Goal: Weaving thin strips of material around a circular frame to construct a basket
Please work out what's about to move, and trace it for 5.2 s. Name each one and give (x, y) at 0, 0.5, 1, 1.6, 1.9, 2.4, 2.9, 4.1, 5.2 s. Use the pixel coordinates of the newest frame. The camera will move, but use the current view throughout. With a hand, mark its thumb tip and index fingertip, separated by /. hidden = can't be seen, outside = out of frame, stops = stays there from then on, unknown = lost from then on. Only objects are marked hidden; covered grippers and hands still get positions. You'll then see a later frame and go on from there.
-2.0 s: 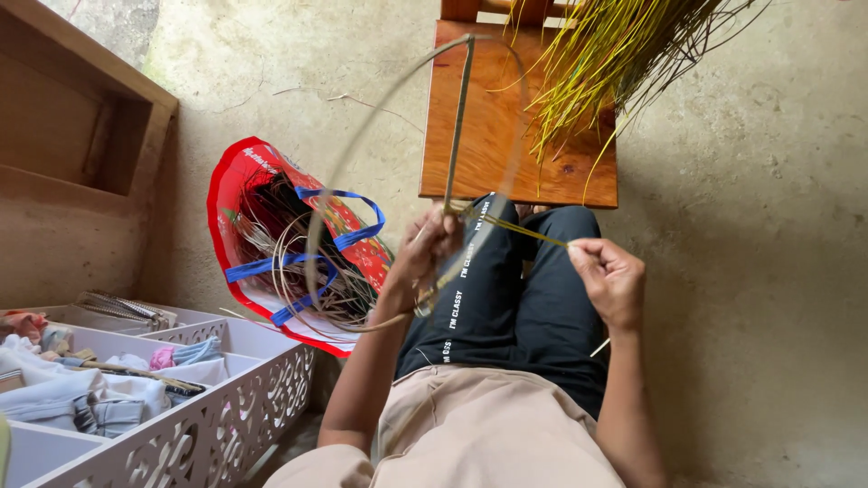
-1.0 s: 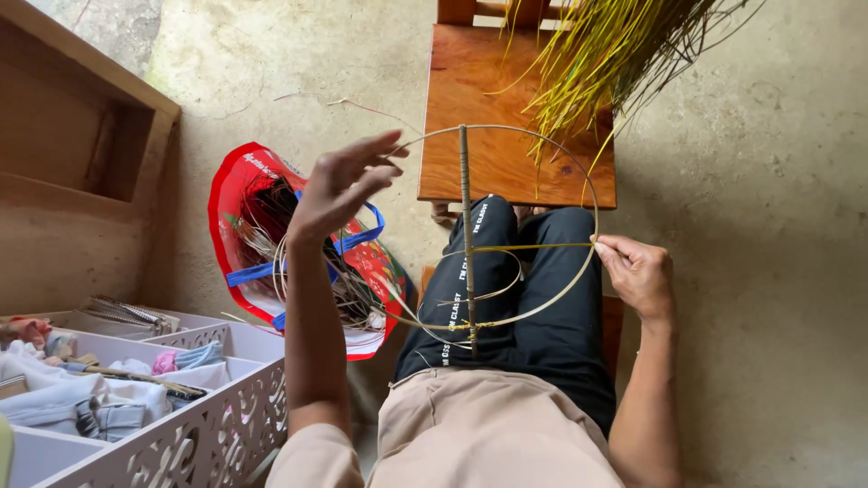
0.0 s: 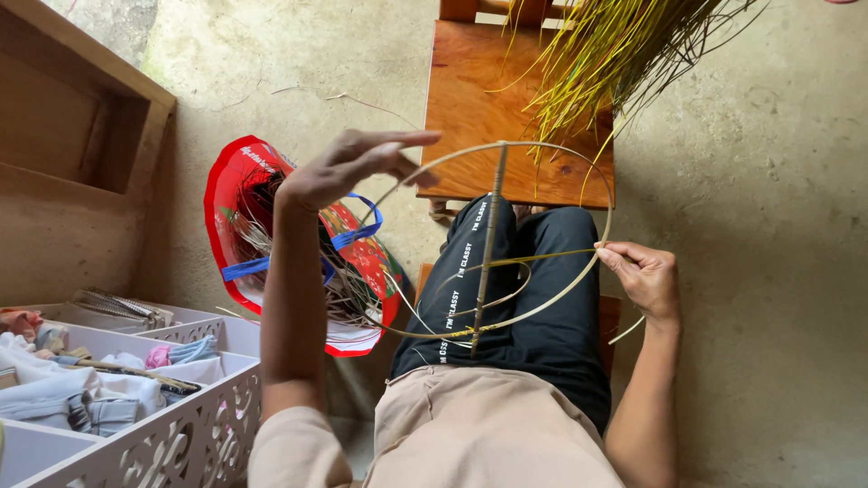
circular basket frame with wrapped crossbar: (488, 241) (497, 233) (478, 225) (479, 222) (486, 172) (505, 153) (500, 153) stops
yellow weaving strip: (545, 256) (553, 249) (546, 244) (545, 239) (543, 227) (530, 220) (529, 221) stops
left hand: (399, 147)/(438, 133) (489, 267)/(507, 259) (484, 253)/(488, 258) (481, 245)/(488, 248) (479, 183)/(488, 187) (487, 167)/(484, 166) (482, 170)/(479, 166) stops
right hand: (599, 250)/(598, 245) (602, 246)/(600, 242) (605, 247)/(605, 242) (605, 243)/(602, 238) (579, 255)/(575, 252) (573, 268)/(571, 268) (575, 275)/(574, 273) (570, 288)/(569, 279) (569, 283)/(570, 277)

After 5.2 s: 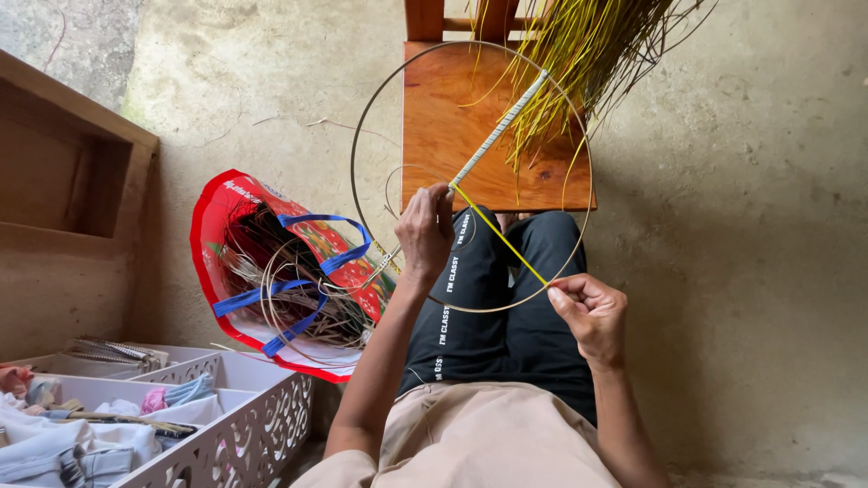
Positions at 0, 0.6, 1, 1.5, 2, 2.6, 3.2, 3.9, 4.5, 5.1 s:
circular basket frame with wrapped crossbar: (469, 176) (470, 180) (470, 181) (471, 179) (479, 222) (468, 240) (466, 239) (531, 204) (544, 204) (599, 207)
yellow weaving strip: (502, 237) (503, 239) (500, 239) (501, 239) (549, 253) (544, 269) (537, 265) (586, 229) (592, 226) (683, 286)
left hand: (451, 193)/(448, 189) (453, 193)/(451, 191) (453, 194)/(450, 192) (452, 196)/(451, 194) (476, 249)/(485, 257) (466, 274)/(473, 280) (462, 272)/(473, 276) (397, 172)/(429, 162) (439, 152)/(449, 177) (476, 141)/(464, 175)
right hand: (552, 291)/(553, 285) (549, 296)/(549, 290) (546, 295)/(546, 290) (549, 293)/(549, 289) (618, 268)/(619, 264) (610, 274)/(609, 267) (597, 268)/(596, 257) (640, 230)/(637, 230) (645, 234)/(640, 233) (736, 246)/(706, 247)

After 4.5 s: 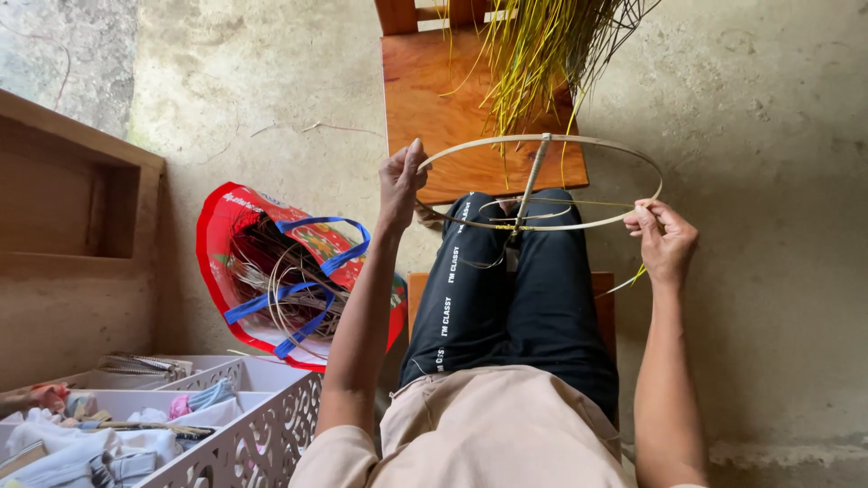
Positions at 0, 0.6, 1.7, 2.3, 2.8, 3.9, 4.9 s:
circular basket frame with wrapped crossbar: (532, 184) (582, 182) (557, 204) (547, 209) (544, 210) (535, 192) (537, 181)
yellow weaving strip: (586, 202) (686, 257) (580, 255) stops
left hand: (418, 143)/(431, 167) (446, 128)/(440, 164) (569, 153)/(576, 148) (541, 173)/(527, 170) (556, 163)/(536, 180) (556, 125)/(538, 135) (554, 118)/(564, 109)
right hand: (640, 205)/(636, 204) (732, 208)/(702, 212) (625, 206)/(668, 162) (554, 154)/(569, 173) (545, 140)/(561, 179) (550, 105)/(562, 135) (569, 108)/(566, 110)

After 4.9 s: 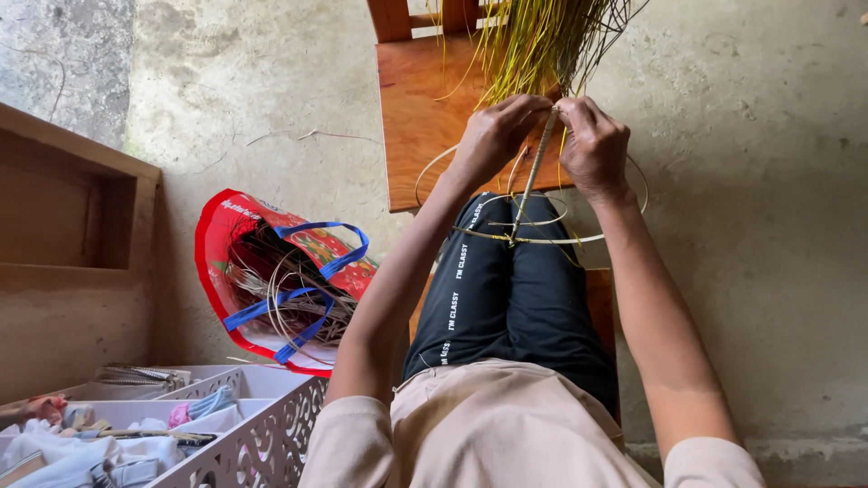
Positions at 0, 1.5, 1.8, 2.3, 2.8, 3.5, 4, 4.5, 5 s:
circular basket frame with wrapped crossbar: (530, 179) (518, 161) (526, 160) (527, 165) (526, 168) (534, 176) (530, 174) (533, 171) (542, 176)
yellow weaving strip: (574, 236) (574, 236) (574, 236) hidden hidden hidden hidden hidden (592, 204)
left hand: (544, 117)/(554, 108) (453, 115)/(470, 74) (439, 139)/(451, 96) (455, 165)/(448, 112) (462, 168)/(450, 111) (469, 182)/(460, 128) (483, 169)/(467, 118) (555, 102)/(559, 99) (548, 121)/(571, 107)
right hand: (559, 108)/(556, 109) (622, 95)/(607, 66) (633, 125)/(625, 90) (619, 156)/(620, 114) (617, 157)/(628, 112) (617, 175)/(637, 128) (616, 170)/(635, 127) (547, 254)/(573, 229) (588, 213)/(580, 220)

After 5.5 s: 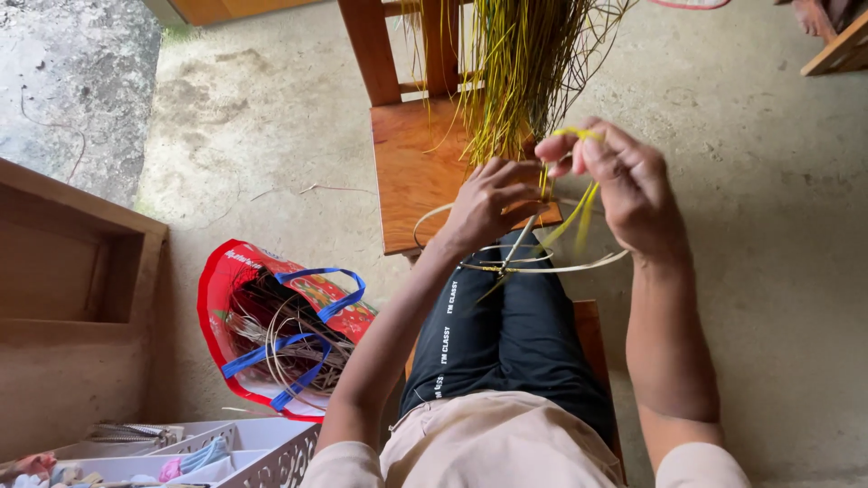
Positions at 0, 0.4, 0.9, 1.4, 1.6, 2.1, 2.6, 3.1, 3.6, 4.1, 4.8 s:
circular basket frame with wrapped crossbar: (522, 235) (510, 220) (494, 203) (518, 243) (514, 245) (513, 249) (512, 241) (519, 251) (506, 241) stops
yellow weaving strip: (576, 203) (621, 84) (533, 178) (537, 129) (540, 123) (519, 168) (534, 230) (540, 202) (520, 218) (488, 200) (439, 257)
left hand: (545, 207)/(542, 198) (512, 168)/(523, 167) (496, 130)/(494, 139) (541, 218)/(537, 219) (536, 225)/(534, 223) (529, 233)/(538, 225) (527, 217)/(533, 212) (529, 241)/(538, 215) (520, 224)/(521, 221) (498, 241)/(496, 227) (511, 270)/(512, 267)
right hand: (593, 142)/(577, 179) (645, 92)/(594, 97) (570, 221)/(563, 223) (530, 194)/(525, 195) (527, 200)/(531, 201) (518, 211)/(528, 213) (520, 242)/(522, 243) (573, 172)/(551, 173) (527, 227)/(519, 219) (514, 224)/(526, 225) (520, 225)/(526, 229)

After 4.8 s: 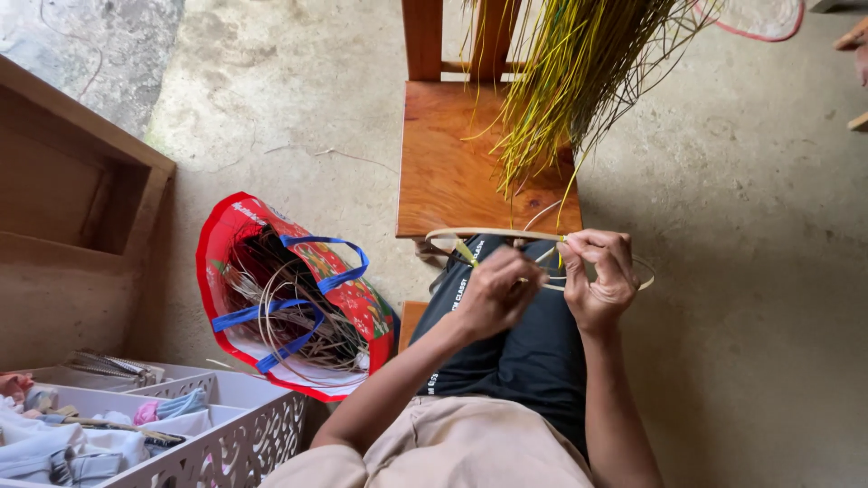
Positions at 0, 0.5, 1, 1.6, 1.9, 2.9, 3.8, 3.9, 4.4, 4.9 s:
circular basket frame with wrapped crossbar: (540, 258) (538, 256) (537, 252) (542, 245) (547, 223) (538, 206) (531, 200) (532, 197) (549, 187) (568, 240)
yellow weaving strip: (472, 258) (560, 259) (552, 206) (564, 245) (572, 194) (558, 200) (517, 288) (511, 300) (518, 267) (585, 219)
left hand: (542, 284)/(543, 281) (413, 96)/(444, 83) (565, 242)/(577, 220) (576, 228)/(580, 226) (568, 185)/(574, 190) (531, 237)/(533, 240) (527, 237)/(526, 236) (526, 234)/(523, 232) (531, 230)/(532, 232) (536, 269)/(535, 270)
right hand: (561, 239)/(567, 244) (568, 243)/(574, 251) (569, 232)/(578, 244) (579, 227)/(586, 230) (582, 192)/(590, 184) (546, 217)/(540, 228) (508, 335)/(501, 346) (501, 355)/(496, 366) (567, 310)/(559, 305) (537, 266)/(547, 253)

